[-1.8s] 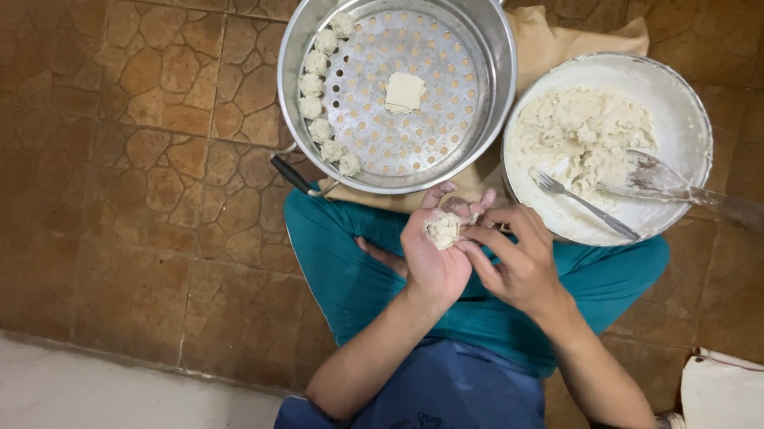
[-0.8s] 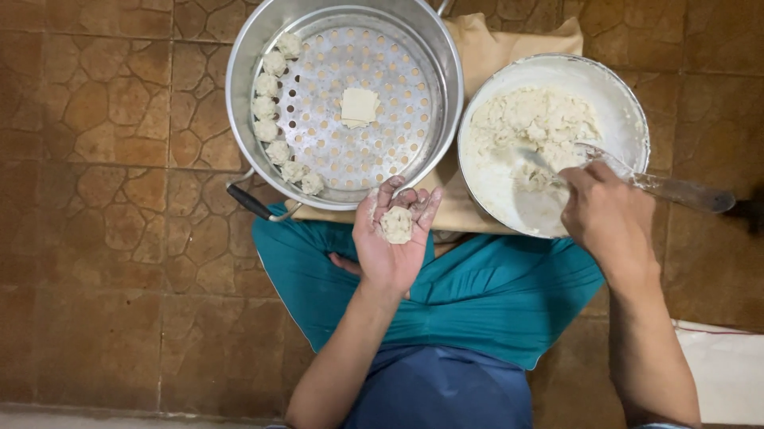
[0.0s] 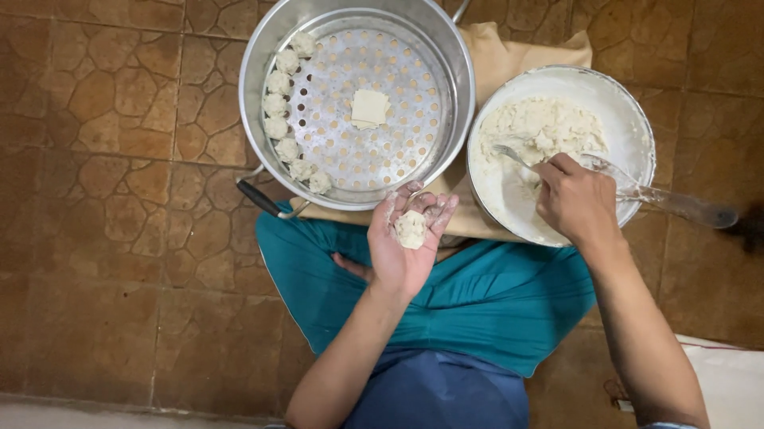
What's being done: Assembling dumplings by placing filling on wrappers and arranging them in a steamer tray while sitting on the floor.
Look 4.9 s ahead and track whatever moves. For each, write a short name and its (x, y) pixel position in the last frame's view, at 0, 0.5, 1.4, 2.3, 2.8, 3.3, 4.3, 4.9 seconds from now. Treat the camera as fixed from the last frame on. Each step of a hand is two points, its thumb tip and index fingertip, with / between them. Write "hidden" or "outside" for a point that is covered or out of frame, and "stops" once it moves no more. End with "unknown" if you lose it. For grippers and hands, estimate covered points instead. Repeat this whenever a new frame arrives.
metal fork: (530, 167) (552, 185) (483, 238) (508, 243) (501, 246) (494, 264) (493, 258) (508, 255)
dumpling with white filling: (411, 229) (412, 228) (422, 241) (420, 244) (419, 247) (408, 251) (411, 245) (420, 246)
left hand: (392, 195)/(418, 184) (394, 196)/(420, 179) (418, 209)/(433, 189) (422, 217)/(426, 192) (418, 216)/(435, 179) (408, 221)/(411, 196) (405, 216)/(412, 191) (422, 221)/(427, 190)
right hand: (550, 181)/(539, 172) (568, 189)/(555, 187) (527, 233)/(491, 230) (566, 234)/(532, 230) (558, 241)/(516, 235) (539, 264)/(511, 256) (550, 253)/(511, 248) (557, 254)/(528, 248)

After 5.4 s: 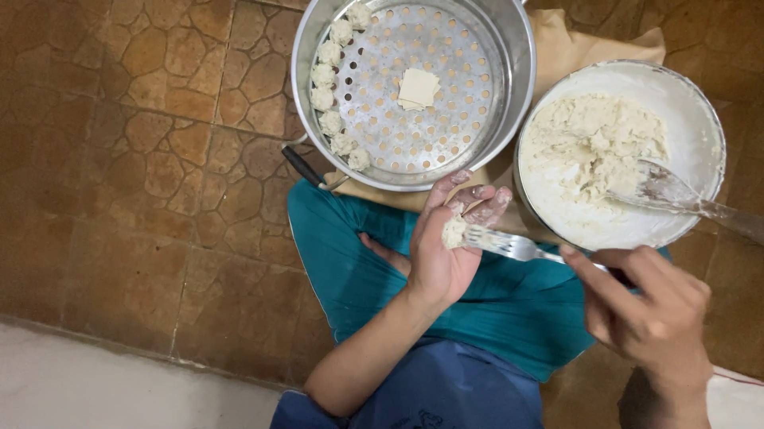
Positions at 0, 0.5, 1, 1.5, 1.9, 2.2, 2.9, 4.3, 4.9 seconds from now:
metal fork: (547, 255) (548, 254) (628, 195) (589, 174) (584, 171) (609, 188) (535, 235) (543, 255) (541, 256)
left hand: (457, 205)/(467, 177) (428, 190)/(474, 179) (424, 189)/(460, 173) (422, 187)/(465, 174) (420, 186)/(474, 174) (426, 184)/(463, 171) (450, 194)/(481, 180) (432, 186)/(459, 179) (429, 190)/(463, 181)
right hand: (604, 263)/(565, 248) (607, 259)/(566, 247) (655, 213)/(640, 201) (604, 183)/(606, 191) (602, 179)/(595, 171) (632, 189)/(621, 191) (587, 231)/(546, 228) (605, 262)/(567, 253) (598, 261)/(564, 253)

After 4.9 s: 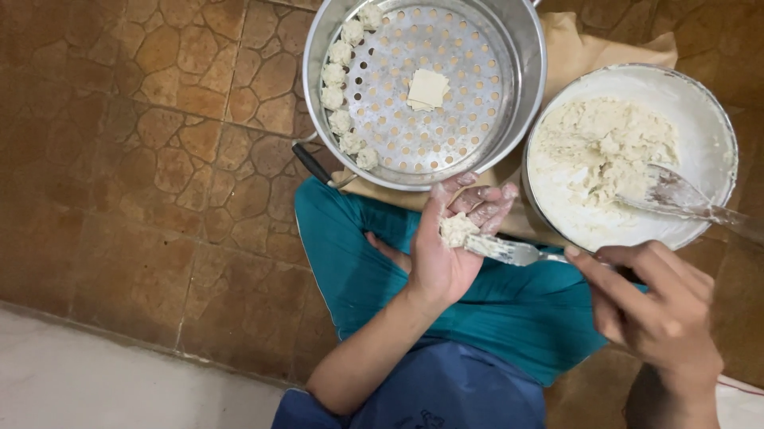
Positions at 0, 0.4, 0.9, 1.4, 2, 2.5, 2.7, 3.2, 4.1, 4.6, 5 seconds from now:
metal fork: (549, 256) (551, 245) (553, 250) (559, 251) (566, 258) (570, 265) (553, 267) (564, 255) (550, 254) (646, 187) (612, 174)
left hand: (438, 188)/(472, 180) (450, 199)/(484, 187) (452, 199)/(477, 179) (468, 205)/(481, 182) (449, 193)/(491, 181) (464, 207)/(479, 177) (459, 203)/(478, 180) (455, 195)/(479, 166) (452, 199)/(479, 186) (428, 184)/(467, 171) (438, 183)/(469, 169)
right hand: (606, 262)/(572, 253) (627, 257)/(573, 246) (603, 258)/(572, 250) (612, 261)/(583, 250) (607, 263)/(587, 255) (625, 276)/(593, 267) (605, 276)/(574, 269) (620, 264)/(587, 254) (616, 263)/(575, 255) (674, 209)/(663, 191) (638, 195)/(630, 200)

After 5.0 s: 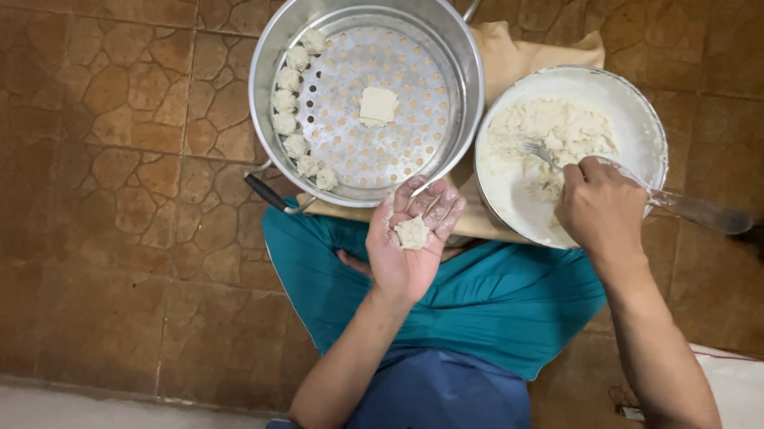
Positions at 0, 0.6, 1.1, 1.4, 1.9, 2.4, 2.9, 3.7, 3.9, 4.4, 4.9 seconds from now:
metal fork: (559, 168) (548, 171) (560, 184) (549, 231) (490, 243) (496, 251) (495, 249) (495, 251) (500, 251) (509, 261) (495, 254)
dumpling with white filling: (412, 232) (413, 235) (414, 234) (418, 233) (422, 242) (425, 248) (422, 243) (419, 245) (419, 250) (415, 250) (417, 240)
left hand: (390, 197)/(419, 181) (391, 197)/(423, 181) (393, 199)/(424, 182) (400, 196)/(432, 180) (402, 200)/(441, 188) (402, 201)/(438, 193) (400, 201)/(437, 195) (395, 203)/(434, 195) (401, 200)/(432, 182) (416, 213)/(432, 182) (400, 196)/(446, 185)
right hand: (584, 186)/(578, 191) (564, 177)/(567, 188) (580, 191)/(570, 190) (572, 240)/(565, 239) (550, 244)/(497, 239) (552, 247)/(512, 247) (552, 246)/(510, 242) (550, 251)/(508, 245) (554, 255)/(517, 245) (568, 260)/(526, 254) (546, 263)/(510, 249)

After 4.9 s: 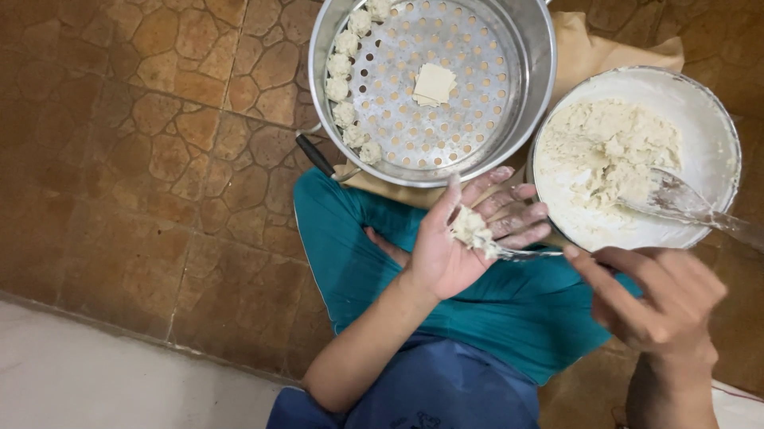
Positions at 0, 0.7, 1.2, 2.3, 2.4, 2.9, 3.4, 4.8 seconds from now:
metal fork: (550, 254) (559, 263) (557, 266) (551, 254) (554, 254) (561, 261) (551, 262) (663, 184)
dumpling with white filling: (469, 228) (457, 227) (458, 232) (465, 233) (465, 231) (457, 228) stops
left hand: (458, 180)/(510, 175) (437, 183)/(482, 175) (450, 192)/(479, 176) (457, 186)/(497, 176) (471, 199)/(494, 177) (450, 188)/(479, 172) (438, 179)/(473, 171) (434, 182)/(472, 177)
right hand: (608, 270)/(568, 251) (623, 278)/(577, 261) (619, 284)/(579, 267) (603, 266)/(569, 251) (612, 270)/(573, 252) (615, 278)/(580, 262) (598, 280)/(569, 262) (676, 199)/(671, 186)

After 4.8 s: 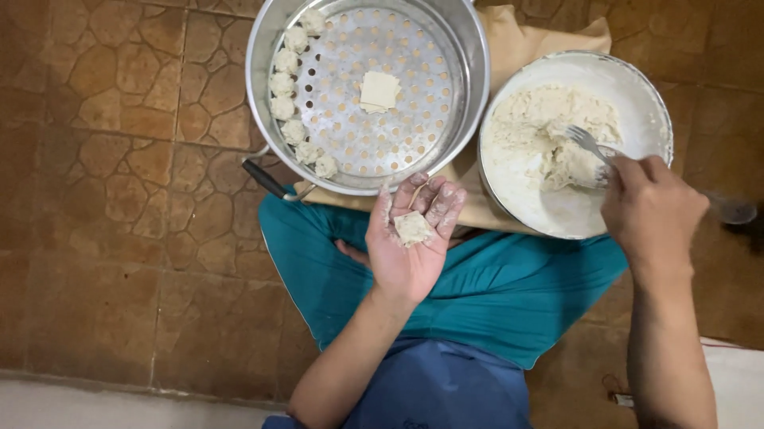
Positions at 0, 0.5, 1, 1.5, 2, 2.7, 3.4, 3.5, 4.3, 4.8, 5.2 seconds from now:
metal fork: (606, 160) (552, 157) (563, 173) (574, 182) (616, 223) (600, 189) (588, 162) (580, 135) (583, 160) (606, 139) (589, 122)
right hand: (621, 173)/(613, 161) (575, 169)/(571, 173) (593, 186)/(576, 179) (602, 196)/(581, 183) (648, 244)/(632, 246) (634, 212)/(608, 188) (610, 174)/(599, 164) (619, 171)/(588, 137) (617, 179)/(590, 157) (643, 163)/(615, 137) (617, 153)/(593, 123)

